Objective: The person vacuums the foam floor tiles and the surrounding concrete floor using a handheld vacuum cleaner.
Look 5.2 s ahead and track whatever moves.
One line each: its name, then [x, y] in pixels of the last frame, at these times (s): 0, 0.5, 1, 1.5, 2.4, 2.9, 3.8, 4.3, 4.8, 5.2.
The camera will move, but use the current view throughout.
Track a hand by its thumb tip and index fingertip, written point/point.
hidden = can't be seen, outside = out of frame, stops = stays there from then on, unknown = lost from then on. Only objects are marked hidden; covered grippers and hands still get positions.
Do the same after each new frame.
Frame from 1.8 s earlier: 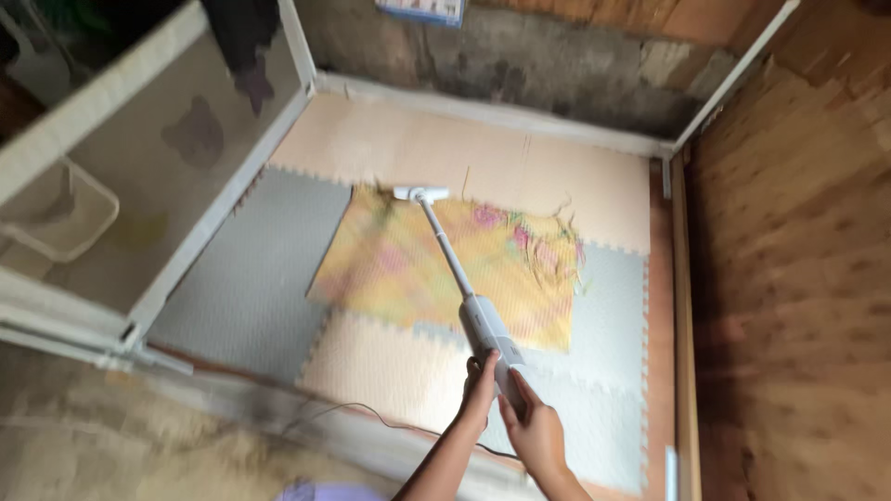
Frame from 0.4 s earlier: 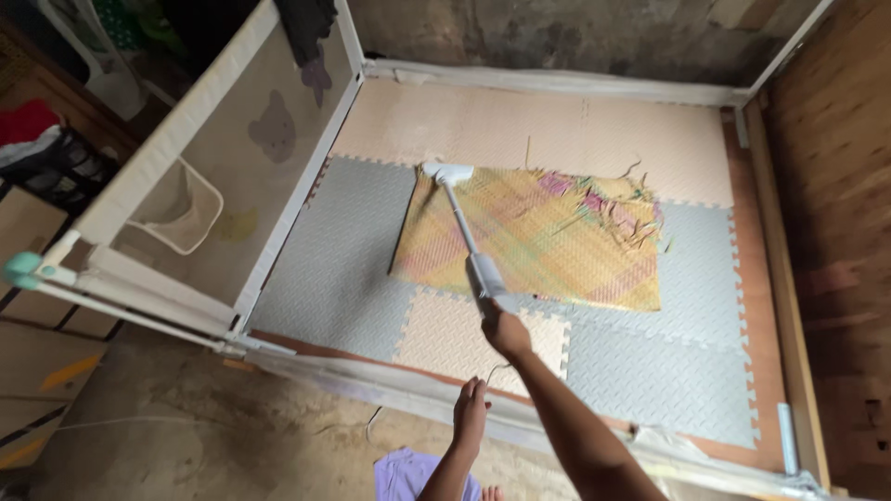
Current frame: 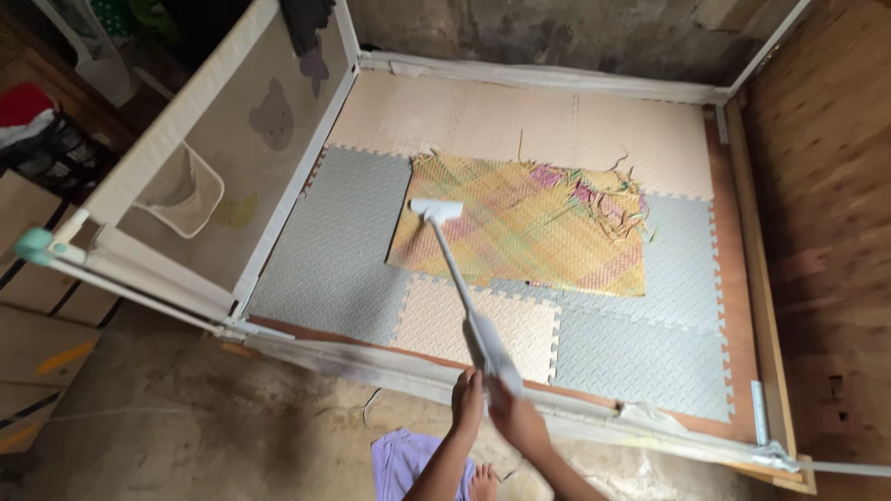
white handheld vacuum body: [491, 354] [508, 433] [504, 429] [534, 401] [608, 473] [626, 429] outside [666, 415] [669, 333] [659, 455]
white vacuum wand with floor head: [450, 256] [449, 317] [455, 320] [497, 297] [578, 337] [599, 312] [646, 366] [653, 297] [646, 247] [644, 301]
thin gray power cord: [369, 404] [358, 424] [354, 454] [392, 453] [457, 453] [400, 452] [418, 445] [428, 446] [441, 438] [454, 443]
left hand: [476, 370]/[478, 368] [488, 413]/[487, 409] [489, 464]/[487, 460] [531, 413]/[526, 412] outside/[586, 479] [631, 453]/[611, 426] outside [660, 450]/[645, 422] [666, 360]/[649, 341] [655, 470]/[634, 440]
right hand: [494, 406]/[494, 374] [511, 500]/[512, 458] [503, 485]/[510, 448] [534, 459]/[538, 436] outside [635, 499]/[653, 478] outside [673, 481]/[686, 460] [681, 383]/[690, 364] outside/[674, 490]

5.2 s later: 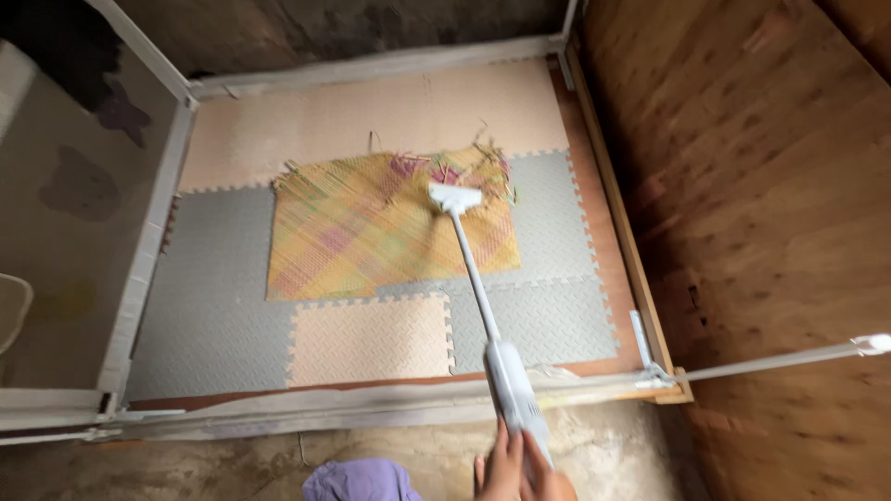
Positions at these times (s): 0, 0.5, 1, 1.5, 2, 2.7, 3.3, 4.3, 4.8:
white handheld vacuum body: [515, 394] [526, 310] [504, 384] [439, 442] outside outside outside outside outside
white vacuum wand with floor head: [469, 262] [480, 197] [448, 278] [390, 333] [358, 408] outside outside outside [437, 459]
thin gray power cord: [300, 460] [304, 452] [310, 450] [271, 471] [257, 495] outside stops
left hand: [516, 409]/[500, 388] [537, 349]/[518, 324] [511, 413]/[497, 396] [446, 458]/[447, 434] outside outside outside outside outside
right hand: [515, 460]/[526, 421] [533, 380]/[543, 347] [512, 452]/[518, 414] outside/[429, 478] outside outside outside outside outside

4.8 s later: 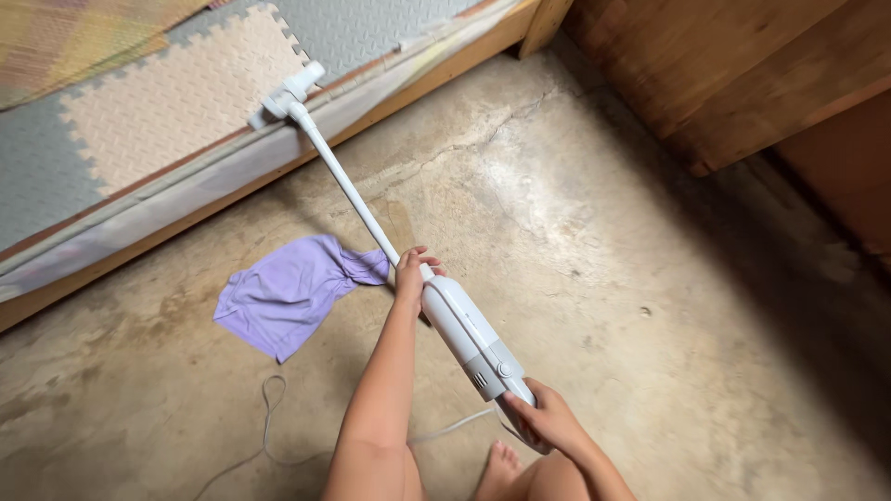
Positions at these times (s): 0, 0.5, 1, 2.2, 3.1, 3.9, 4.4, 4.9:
white handheld vacuum body: [473, 338] [469, 309] [503, 381] outside outside outside outside [595, 268]
white vacuum wand with floor head: [348, 188] [346, 183] [354, 178] [399, 205] [403, 243] [418, 262] [422, 335] [479, 145]
left hand: [413, 253]/[424, 251] [432, 276]/[422, 280] [404, 239]/[399, 241] [424, 270]/[422, 274] [462, 335]/[447, 340] [470, 364]/[474, 370] [521, 469]/[490, 406] [603, 289]/[568, 277]
right hand: [509, 395]/[509, 395] [486, 350]/[487, 351] [537, 469]/[535, 460] outside outside outside outside [651, 324]/[647, 286]

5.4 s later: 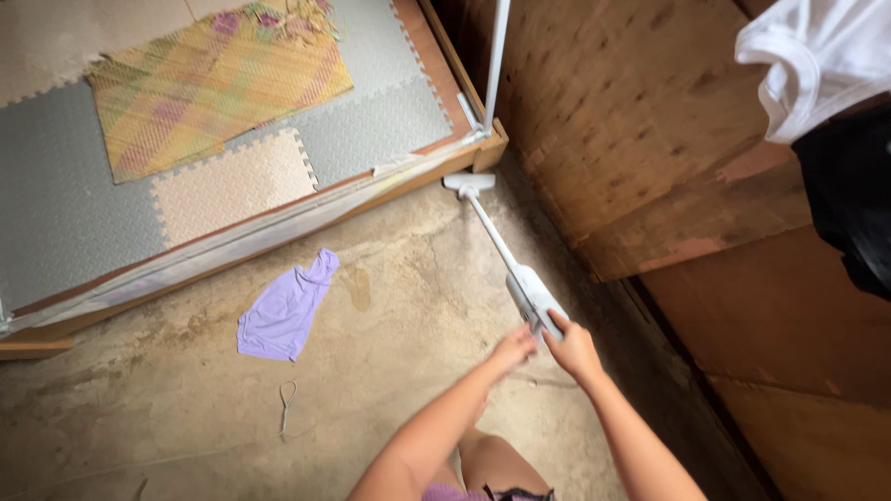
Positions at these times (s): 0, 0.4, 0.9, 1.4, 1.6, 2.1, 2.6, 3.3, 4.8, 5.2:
white handheld vacuum body: [535, 302] [526, 318] [507, 306] [456, 399] [397, 364] [399, 446] [364, 394] [266, 437] [73, 478] [30, 488]
white vacuum wand with floor head: [491, 228] [472, 239] [454, 239] [380, 328] [322, 317] [315, 382] [288, 331] [192, 370] outside outside
left hand: [536, 334]/[535, 321] [517, 339]/[509, 332] [483, 349]/[484, 341] [421, 405]/[429, 394] [392, 419]/[400, 405] [366, 439]/[375, 424] [335, 437]/[345, 433] [253, 448]/[268, 445] [101, 491]/[118, 487] outside
right hand: [543, 329]/[551, 308] [537, 351]/[539, 328] [518, 338]/[520, 315] [475, 438]/[468, 405] [418, 393]/[405, 373] [428, 487]/[408, 453] [383, 433]/[369, 401] [285, 479]/[265, 445] outside/[70, 491] outside/[41, 499]

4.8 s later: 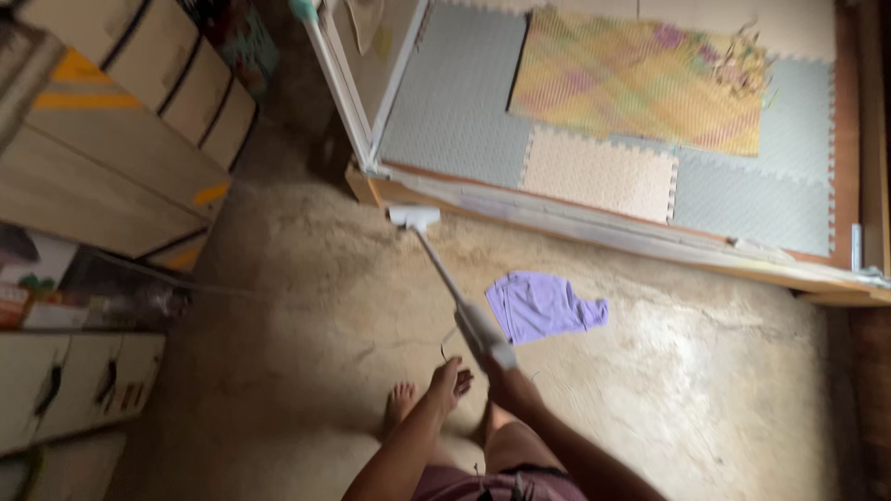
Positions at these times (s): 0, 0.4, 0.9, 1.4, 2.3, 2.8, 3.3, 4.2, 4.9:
white handheld vacuum body: [484, 340] [437, 320] [371, 385] outside outside outside [330, 454] outside outside
white vacuum wand with floor head: [437, 262] [405, 245] [345, 301] [322, 393] [248, 494] [283, 457] [332, 367] [345, 415] [475, 493]
thin gray power cord: [447, 342] [447, 342] [447, 342] [447, 342] outside outside [213, 441] [253, 433] [336, 494]
left hand: [461, 353]/[466, 357] [418, 352]/[424, 356] [365, 396]/[363, 406] [330, 475]/[341, 480] outside [137, 486]/[132, 495] [172, 476]/[173, 480] [255, 445]/[270, 440] [314, 495]/[327, 493]
right hand: [498, 378]/[478, 348] [443, 358]/[437, 333] [369, 407]/[371, 392] outside outside outside [316, 483]/[330, 467] outside outside

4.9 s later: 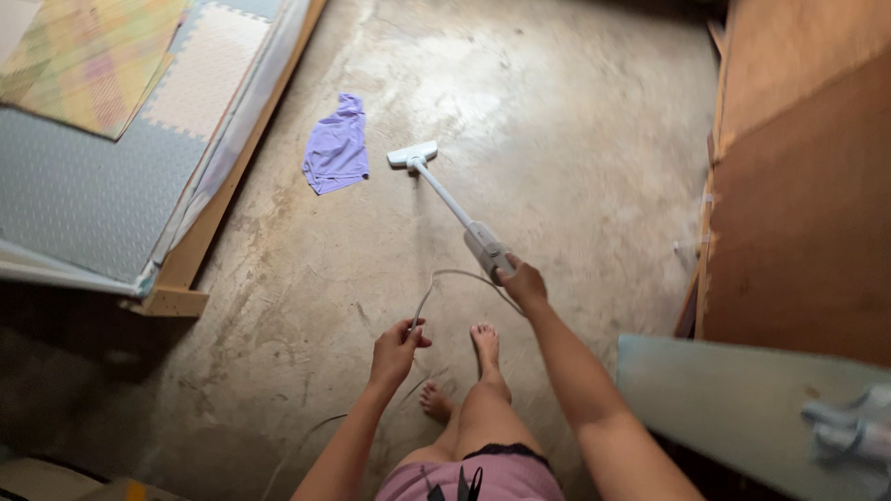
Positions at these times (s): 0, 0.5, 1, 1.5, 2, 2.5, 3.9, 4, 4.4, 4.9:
white handheld vacuum body: [489, 252] [603, 346] [643, 222] [570, 303] [538, 283] [563, 255] [546, 242] [533, 245] [554, 242] [563, 231]
white vacuum wand with floor head: [441, 192] [597, 246] [660, 151] [620, 205] [610, 208] [634, 203] [623, 197] [616, 205] [633, 201] [629, 181]
thin gray power cord: [420, 306] [481, 286] [476, 264] [499, 231] [492, 233] [489, 222] [476, 229] stops
left hand: [417, 326]/[421, 318] [486, 273]/[490, 270] [478, 225]/[474, 230] [535, 155]/[533, 165] [515, 166]/[511, 173] [472, 184]/[483, 184] [460, 181]/[470, 182] [462, 182]/[473, 183] [463, 175]/[472, 176] [465, 183]/[476, 183]
right hand: [499, 271]/[511, 255] [604, 367]/[622, 360] [640, 227]/[661, 230] [561, 323]/[583, 328] [532, 297]/[539, 298] [569, 272]/[552, 276] [507, 239]/[537, 244] [500, 239]/[531, 247] [522, 233]/[552, 237] [531, 227]/[558, 223]

